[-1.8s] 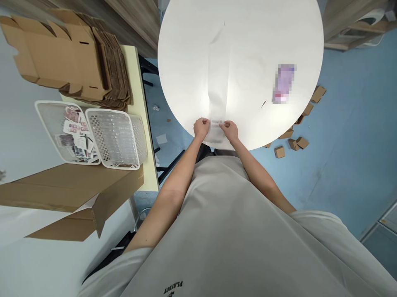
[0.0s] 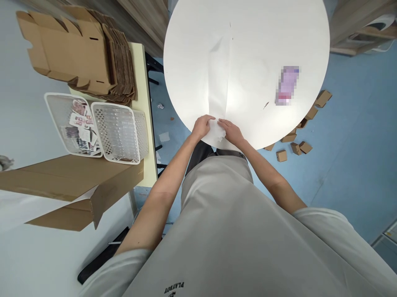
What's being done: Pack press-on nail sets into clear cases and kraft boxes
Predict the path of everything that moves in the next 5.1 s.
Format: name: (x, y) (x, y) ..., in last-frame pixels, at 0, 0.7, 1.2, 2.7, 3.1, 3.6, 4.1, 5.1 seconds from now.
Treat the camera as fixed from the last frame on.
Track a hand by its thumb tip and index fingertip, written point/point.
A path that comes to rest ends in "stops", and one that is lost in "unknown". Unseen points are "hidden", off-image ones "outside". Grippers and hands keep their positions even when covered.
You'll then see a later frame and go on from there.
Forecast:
white foam wrapping sheet: (218, 92) (215, 87) (217, 86) (226, 92) (225, 96) (222, 106) (220, 103) (219, 113)
left hand: (209, 125)/(216, 119) (216, 126)/(213, 120) (210, 112)/(211, 119) (218, 113)/(221, 104) (215, 124)/(223, 110) (217, 126)/(218, 119) (214, 114)/(213, 110) (215, 118)/(217, 116)
right hand: (227, 132)/(216, 122) (222, 115)/(222, 117) (218, 115)/(216, 109) (224, 109)/(221, 107) (224, 124)/(220, 114) (222, 126)/(221, 121) (222, 110)/(220, 106) (223, 118)/(222, 114)

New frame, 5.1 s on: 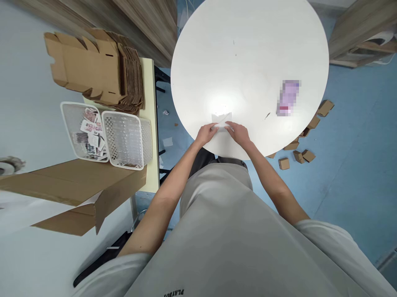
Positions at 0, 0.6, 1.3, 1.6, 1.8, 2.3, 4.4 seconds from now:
white foam wrapping sheet: (221, 122) (219, 125) (227, 131) (237, 132) (241, 131) (243, 136) hidden
left hand: (218, 128)/(219, 125) (214, 127)/(210, 125) (223, 133)/(221, 132) (230, 133)/(229, 129) (235, 134)/(234, 129) (237, 138)/(236, 131) (117, 123)/(117, 120)
right hand: (225, 127)/(225, 123) (225, 123)/(227, 119) (231, 128)/(232, 126) (241, 130)/(243, 129) (245, 130)/(247, 129) (250, 133)/(254, 128) (106, 93)/(118, 98)

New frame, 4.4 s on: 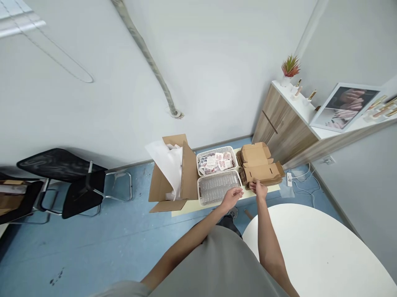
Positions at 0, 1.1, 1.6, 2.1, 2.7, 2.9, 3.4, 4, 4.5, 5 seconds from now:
kraft cardboard mailer box: (259, 163) (269, 252) (275, 282) (288, 288) (280, 264) (281, 254) (280, 252) (278, 250) stops
left hand: (244, 195)/(244, 192) (240, 242)/(242, 242) (259, 290)/(263, 275) unknown
right hand: (254, 177)/(254, 183) (241, 266)/(240, 258) outside outside outside outside (287, 266)/(293, 264) (274, 260)/(289, 256) (266, 270)/(286, 260) (265, 269)/(286, 258)

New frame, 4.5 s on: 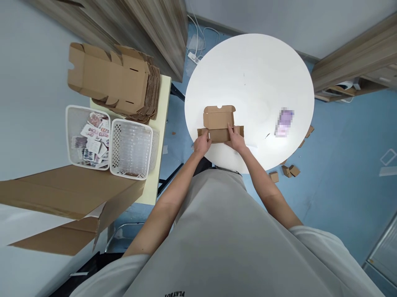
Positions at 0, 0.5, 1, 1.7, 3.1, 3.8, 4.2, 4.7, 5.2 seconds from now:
white foam wrapping sheet: hidden hidden hidden hidden hidden (250, 152) (246, 150) (250, 153) (222, 140)
left hand: (209, 141)/(209, 130) (202, 139)/(200, 131) (208, 138)/(206, 136) (209, 141)/(209, 141) (210, 140)/(207, 138) (240, 151)/(239, 149) (241, 157)/(237, 150) (243, 155)/(242, 152) (216, 141)/(216, 136)
right hand: (225, 143)/(228, 122) (225, 143)/(227, 121) (221, 147)/(225, 123) (242, 136)/(244, 131) (234, 138)/(233, 141) (253, 149)/(258, 145) (248, 153)/(248, 146) (252, 155)/(252, 155) (226, 134)/(224, 133)

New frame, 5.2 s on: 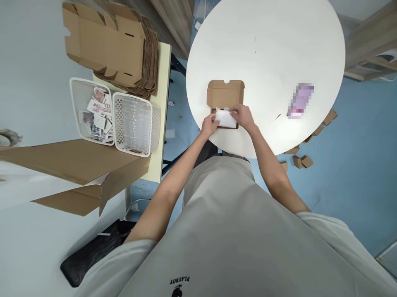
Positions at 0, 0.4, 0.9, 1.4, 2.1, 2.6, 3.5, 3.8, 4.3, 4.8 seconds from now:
kraft cardboard mailer box: (225, 104) (225, 104) (223, 104) (225, 112) (226, 128) (235, 125) (240, 133) stops
left hand: (219, 121)/(220, 116) (222, 124)/(220, 117) (212, 105)/(207, 97) (215, 110)/(211, 101) (216, 141)/(216, 125) (221, 132)/(220, 119) (225, 134)/(229, 126) (225, 136)/(230, 128) (226, 133)/(229, 129) (227, 132)/(224, 126)
right hand: (230, 113)/(228, 112) (229, 113)/(226, 115) (236, 96)/(240, 94) (236, 109)/(237, 102) (241, 140)/(238, 125) (251, 134)/(249, 125) unknown

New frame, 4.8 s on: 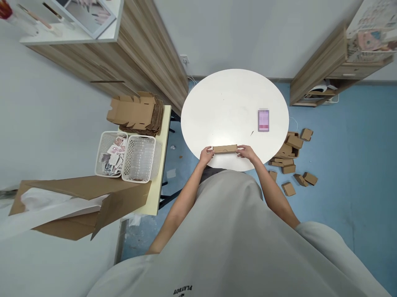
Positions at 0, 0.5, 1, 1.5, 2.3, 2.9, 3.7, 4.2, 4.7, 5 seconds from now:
kraft cardboard mailer box: (225, 149) (229, 148) (230, 166) (257, 191) (327, 196) hidden hidden hidden hidden hidden
left hand: (215, 150)/(213, 147) (216, 150)/(216, 149) (218, 173)/(216, 168) (241, 196)/(240, 187) (311, 202)/(311, 194) (308, 209)/(313, 203) (260, 191)/(264, 182) (196, 186)/(193, 177) (150, 171)/(145, 164) (142, 164)/(138, 158)
right hand: (236, 150)/(236, 148) (240, 149)/(242, 147) (244, 171)/(246, 170) (270, 203)/(270, 198) (339, 214)/(332, 206) (337, 209)/(329, 203) (283, 189)/(278, 183) (198, 186)/(200, 181) (144, 157)/(151, 156) (144, 145)/(146, 144)

